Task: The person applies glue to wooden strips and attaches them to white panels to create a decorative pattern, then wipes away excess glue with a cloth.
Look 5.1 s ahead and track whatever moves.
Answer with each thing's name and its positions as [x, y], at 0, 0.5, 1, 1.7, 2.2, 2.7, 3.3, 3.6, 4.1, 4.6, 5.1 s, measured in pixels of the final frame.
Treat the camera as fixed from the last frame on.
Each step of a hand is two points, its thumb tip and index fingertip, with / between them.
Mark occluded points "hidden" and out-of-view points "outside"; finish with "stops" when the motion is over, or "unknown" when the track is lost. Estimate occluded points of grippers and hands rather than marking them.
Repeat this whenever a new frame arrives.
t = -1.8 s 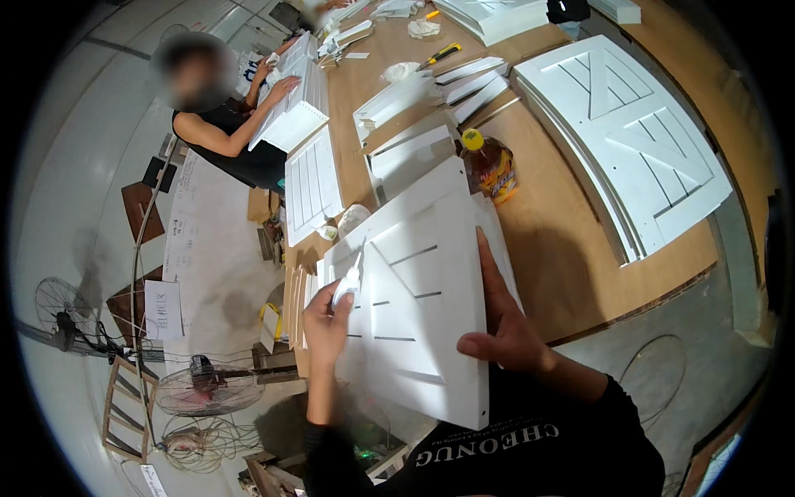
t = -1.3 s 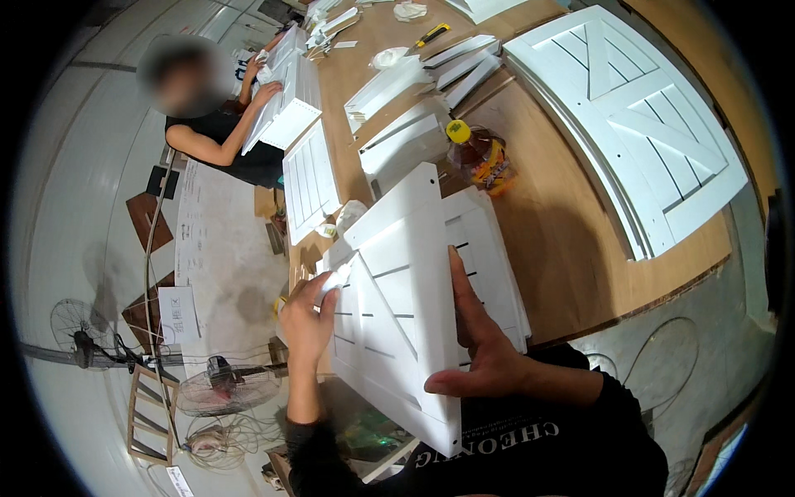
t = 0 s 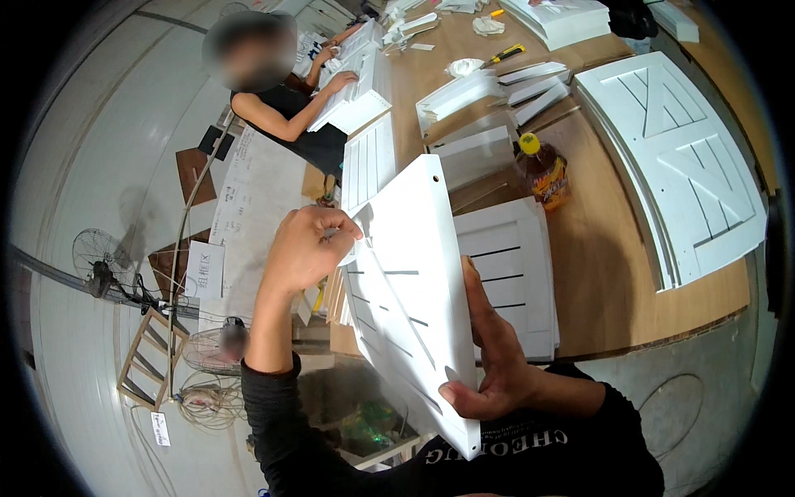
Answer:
white slotted panel with diagonal strip: [407, 304] [406, 301] [405, 301] [407, 305] [404, 310] [412, 305] [412, 301] [393, 300] [385, 298] [391, 293] [393, 300]
small white glue bottle: [347, 252] [351, 243] [349, 240] [348, 240] [348, 243] [356, 239] [330, 303] [353, 340] [370, 334] stops
left hand: [338, 241]/[348, 240] [351, 223]/[355, 228] [351, 216]/[358, 223] [349, 218]/[356, 225] [349, 218]/[356, 225] [355, 212]/[362, 222] [333, 312]/[331, 305] [353, 343]/[350, 341] [368, 340]/[364, 336] stops
right hand: [445, 391]/[465, 268] [444, 391]/[469, 262] [448, 388]/[470, 262] [448, 391]/[473, 266] [449, 386]/[473, 269] [455, 382]/[480, 264] [554, 293]/[565, 243] [545, 274]/[548, 237] [501, 260]/[487, 245] [498, 266]/[488, 250] [487, 246]/[496, 226]

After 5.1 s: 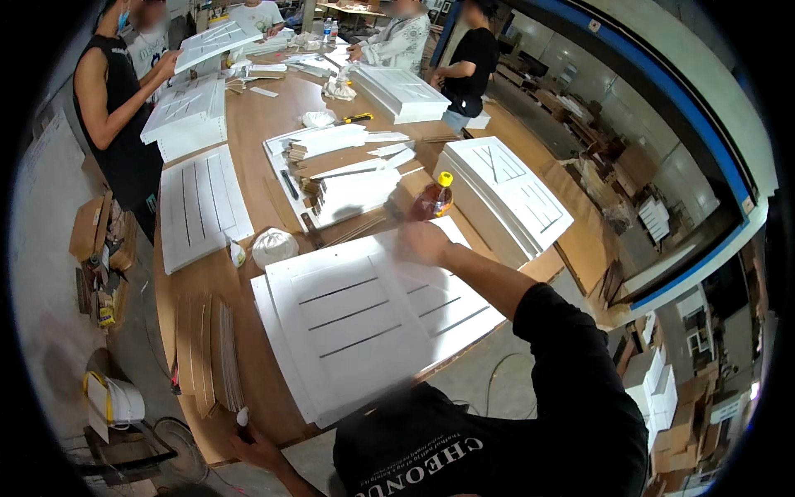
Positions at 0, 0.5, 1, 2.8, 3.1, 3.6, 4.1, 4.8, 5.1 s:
left hand: [245, 428]/[235, 429] [252, 427]/[244, 426] [257, 425]/[241, 425] [382, 272]/[367, 255] [390, 271]/[377, 254] [385, 270]/[372, 256] [382, 270]/[371, 257] [388, 268]/[367, 252] [388, 269]/[365, 252]
right hand: [402, 264]/[401, 248] [399, 265]/[385, 239] [401, 265]/[393, 241] [395, 273]/[371, 248] [406, 281]/[375, 244] [403, 280]/[378, 251] [397, 282]/[369, 255] [399, 278]/[376, 243] [399, 278]/[377, 244]

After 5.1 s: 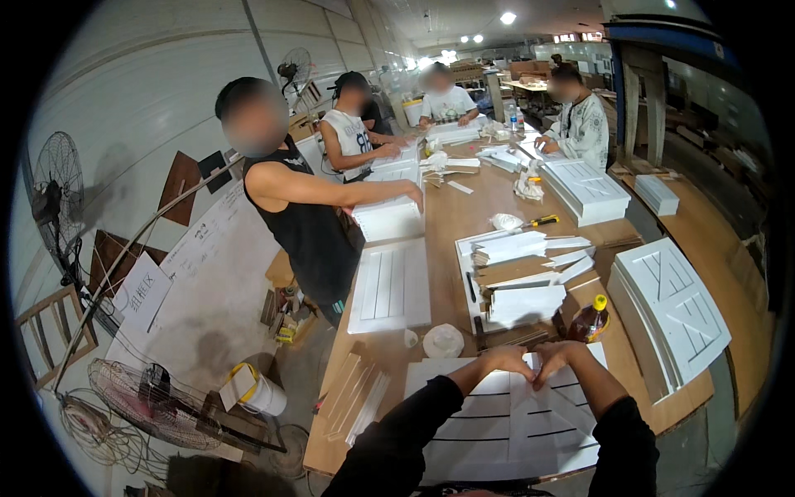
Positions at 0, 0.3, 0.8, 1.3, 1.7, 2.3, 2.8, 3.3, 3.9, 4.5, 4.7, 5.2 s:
left hand: [532, 381]/[522, 360] [532, 380]/[523, 359] [530, 381]/[520, 356] [521, 381]/[523, 351] [527, 384]/[527, 353] [526, 383]/[525, 359] [520, 377]/[520, 344] [499, 402]/[500, 385] stops
right hand: [539, 391]/[536, 354] [539, 390]/[538, 358] [538, 392]/[534, 356] [522, 390]/[516, 352] [522, 391]/[519, 360] [531, 393]/[528, 366] [534, 388]/[526, 358] [537, 387]/[540, 369] [534, 389]/[536, 367] [532, 390]/[535, 358] stops

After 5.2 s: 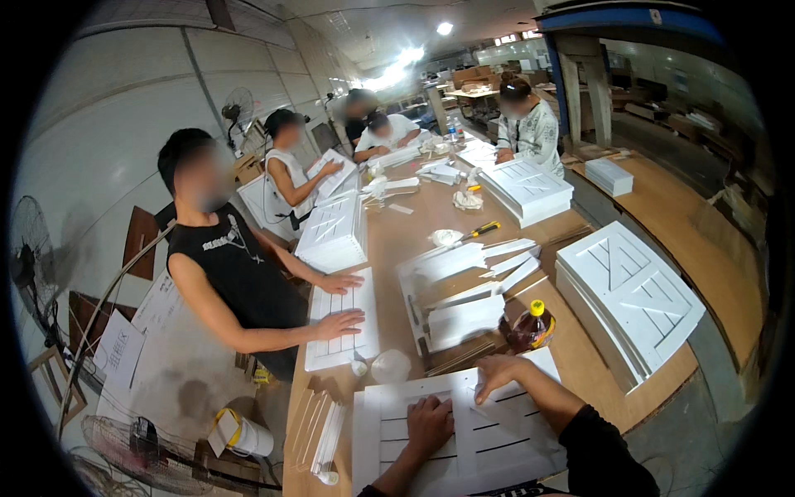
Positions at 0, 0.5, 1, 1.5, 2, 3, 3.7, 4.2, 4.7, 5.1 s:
left hand: [448, 416]/[450, 403] [447, 415]/[448, 403] [445, 412]/[446, 404] [446, 411]/[445, 406] [446, 409]/[441, 407] [425, 421]/[421, 406] [371, 481]/[356, 466] [362, 487]/[353, 472] stops
right hand: [480, 405]/[480, 370] [480, 404]/[481, 372] [480, 401]/[478, 370] [477, 403]/[477, 380] [472, 402]/[480, 380] [478, 397]/[473, 370] [484, 393]/[491, 376] [486, 400]/[488, 369] [485, 398]/[484, 369] [496, 400]/[487, 367]

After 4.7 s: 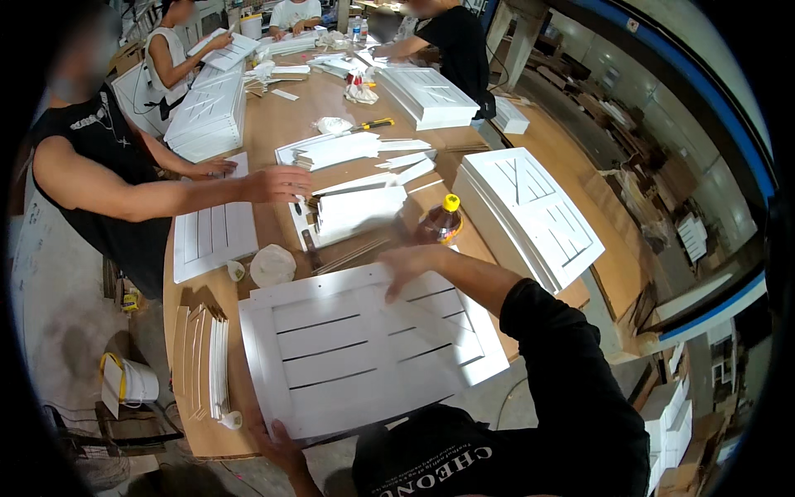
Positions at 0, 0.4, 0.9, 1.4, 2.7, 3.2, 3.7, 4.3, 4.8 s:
white slotted panel with diagonal strip: [376, 344] [380, 342] [380, 343] [379, 340] [374, 336] [371, 341] [353, 341] [363, 352] [363, 352]
stack of white slotted panels: [247, 342] [247, 342] [247, 342] [247, 342] [265, 368] [399, 408] [389, 407] [253, 375] [253, 375]
left hand: [274, 421]/[256, 406] [277, 425]/[260, 410] [278, 434]/[263, 415] [273, 429]/[266, 410] [279, 418]/[264, 400] [281, 409]/[268, 387] [279, 421]/[270, 406] [209, 410]/[196, 399] [207, 429]/[205, 421]
right hand: [391, 301]/[383, 269] [404, 304]/[385, 267] [402, 304]/[388, 268] [389, 293]/[384, 267] [471, 293]/[479, 261] [472, 328]/[473, 296] [466, 327]/[464, 299] [360, 406]/[355, 368] [250, 446]/[241, 420]

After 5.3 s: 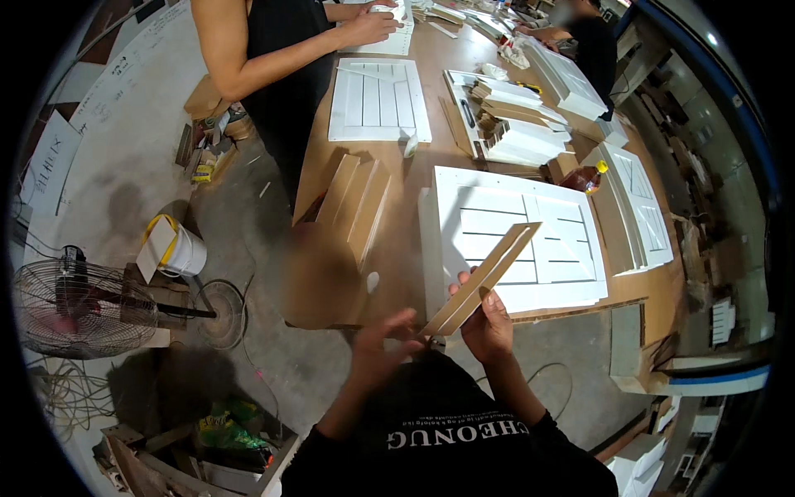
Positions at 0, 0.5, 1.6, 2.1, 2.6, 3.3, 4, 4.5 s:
small white glue bottle: [373, 281] [361, 282] [420, 306] [417, 299] [396, 282] [390, 287] [396, 286] [400, 284]
wooden strip with angled ends: [482, 280] [509, 276] [506, 263] [501, 258] [495, 251] [491, 243] stops
left hand: [411, 342]/[401, 318] [368, 286]/[353, 282] [399, 315]/[402, 301] [393, 311]/[396, 298] [381, 282]/[380, 279] [376, 289]/[371, 282] [387, 286]/[385, 281] [396, 285]/[380, 268]
right hand: [490, 295]/[473, 273] [514, 293]/[496, 268] [506, 278]/[489, 255] [498, 277]/[482, 252] [489, 268]/[486, 240] [489, 260]/[481, 233] [481, 258]/[478, 230] [481, 256]/[477, 230]

